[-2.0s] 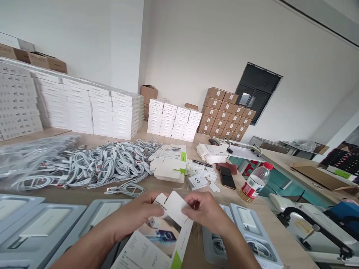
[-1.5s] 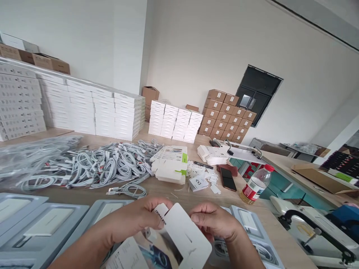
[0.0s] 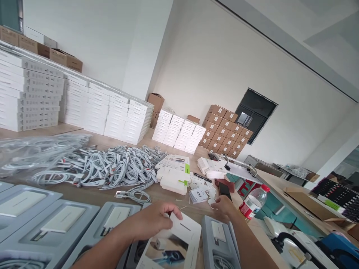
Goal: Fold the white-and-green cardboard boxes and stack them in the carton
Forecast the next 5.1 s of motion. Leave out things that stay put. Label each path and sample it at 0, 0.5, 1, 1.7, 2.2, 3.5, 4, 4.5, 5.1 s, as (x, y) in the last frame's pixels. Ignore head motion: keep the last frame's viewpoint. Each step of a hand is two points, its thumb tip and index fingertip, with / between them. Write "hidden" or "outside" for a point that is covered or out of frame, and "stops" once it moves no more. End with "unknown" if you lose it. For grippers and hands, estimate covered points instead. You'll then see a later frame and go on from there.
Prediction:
white-and-green cardboard box: (168, 245) (168, 249) (165, 252) (168, 252) (166, 250) (175, 241) (180, 245) stops
small white hang tab: hidden (217, 200) (179, 209) (182, 212) (181, 208) (181, 210) (184, 210) (187, 210) (187, 212)
left hand: (172, 227)/(181, 221) (179, 219)/(181, 224) (182, 212)/(179, 220) (180, 213)/(167, 218) (177, 209)/(166, 216) (176, 208)/(179, 207) (182, 209)/(185, 210) (184, 214)/(185, 213) (184, 216)/(186, 211)
right hand: (213, 205)/(216, 206) (217, 199)/(219, 202) (190, 216)/(181, 215) (191, 213)/(189, 215) (189, 211)/(189, 214) (196, 210)/(188, 210) (197, 214)/(188, 218) (195, 212)/(195, 205) (196, 213)/(196, 198)

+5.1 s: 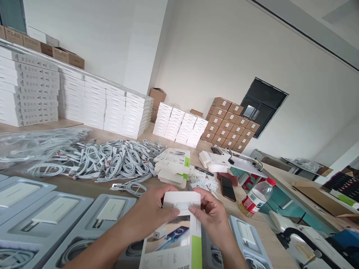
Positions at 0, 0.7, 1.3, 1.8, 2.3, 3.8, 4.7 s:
white-and-green cardboard box: (173, 239) (170, 238) (165, 221) (175, 224) (179, 209) (171, 232) (172, 234)
left hand: (178, 210)/(180, 205) (176, 202)/(178, 206) unknown
right hand: (191, 206)/(193, 191) (191, 204)/(195, 198) (207, 192)/(207, 193) (204, 193)/(200, 199) (193, 199)/(184, 196) (202, 196)/(201, 204) (194, 206)/(194, 209)

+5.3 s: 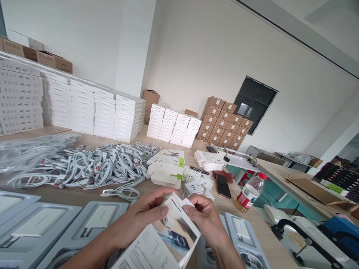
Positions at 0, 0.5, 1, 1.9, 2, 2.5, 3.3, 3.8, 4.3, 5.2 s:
white-and-green cardboard box: (163, 239) (163, 239) (152, 229) (164, 240) (159, 232) (137, 164) (151, 168) (158, 173) (154, 167) (154, 168)
plastic tray with charger and cable: (130, 240) (130, 240) (130, 240) (130, 240) (130, 240) (130, 240) (130, 240) (130, 240) (130, 240) (199, 183)
small white leaflet: (193, 188) (193, 188) (193, 188) (193, 188) (193, 188) (191, 187) (193, 177) (196, 174) (176, 190) hidden
small white hang tab: hidden hidden (177, 190) (182, 190) (182, 190) hidden hidden hidden hidden (126, 172)
left hand: (168, 206)/(174, 190) (169, 204)/(175, 192) (160, 186)/(163, 179) (167, 207)/(173, 195) (160, 190)/(163, 179) (120, 163)/(119, 162) (134, 171)/(135, 170) (136, 173)/(138, 174) (133, 172)/(135, 170) (144, 180)/(144, 174)
right hand: (184, 207)/(187, 212) (185, 207)/(186, 213) (188, 202)/(180, 197) (186, 202)/(179, 211) (194, 192)/(180, 199) (190, 190)/(191, 185) (197, 182)/(199, 186) (203, 174)/(203, 174) (182, 194)/(179, 183) (202, 189)/(211, 174)

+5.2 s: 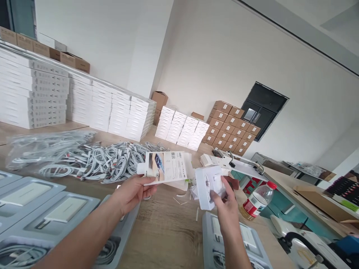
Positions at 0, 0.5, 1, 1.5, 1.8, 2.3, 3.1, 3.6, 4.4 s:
white-and-green cardboard box: (166, 167) (189, 186) (191, 184) (186, 211) (180, 225) (169, 230) (170, 235) (168, 236) (169, 231)
small white hang tab: (141, 169) (161, 182) (164, 189) (172, 254) hidden hidden hidden hidden hidden
left hand: (157, 179)/(157, 172) (178, 196)/(175, 187) (180, 198)/(182, 188) (179, 201)/(176, 171) (179, 193)/(179, 182) (176, 191)/(179, 190) (178, 203)/(182, 187) (177, 206)/(184, 192) (175, 189)/(177, 185)
right hand: (212, 192)/(220, 179) (215, 189)/(225, 181) (211, 189)/(211, 179) (207, 191)/(207, 184) (203, 192)/(200, 197) (195, 198)/(194, 196) (190, 207)/(192, 207) (187, 207)/(189, 210) (202, 201)/(196, 196)

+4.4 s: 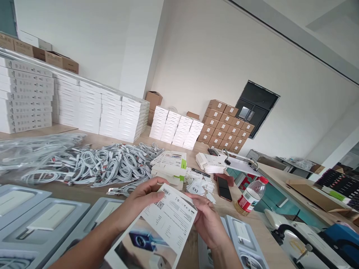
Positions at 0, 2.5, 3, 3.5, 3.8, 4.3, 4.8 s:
white-and-green cardboard box: (156, 233) outside hidden outside outside outside hidden
white-and-green cardboard box: (169, 166) (169, 166) (169, 166) (169, 166) (169, 166) (163, 171) (154, 228)
left hand: (166, 190)/(169, 185) outside outside (162, 188)/(167, 175) (152, 187)/(154, 190) (145, 172)/(146, 180) (160, 211)/(170, 194)

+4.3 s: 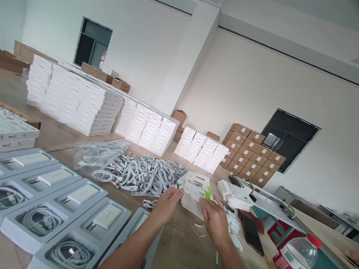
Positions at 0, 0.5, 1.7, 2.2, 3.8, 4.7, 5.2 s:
white-and-green cardboard box: (196, 193) (231, 258) outside outside outside outside outside
small white hang tab: hidden hidden hidden hidden (237, 235) (202, 239) (201, 244)
left hand: (182, 189)/(180, 197) (201, 238)/(205, 221) (198, 244)/(201, 233) (206, 252)/(206, 238) (197, 243)/(202, 235) (202, 234)/(188, 233) (198, 241)/(188, 236)
right hand: (203, 209)/(196, 204) (219, 228)/(216, 209) (213, 250)/(207, 247) (213, 259)/(208, 261) (242, 246)/(234, 233) (209, 236)/(206, 232) (207, 242)/(205, 238)

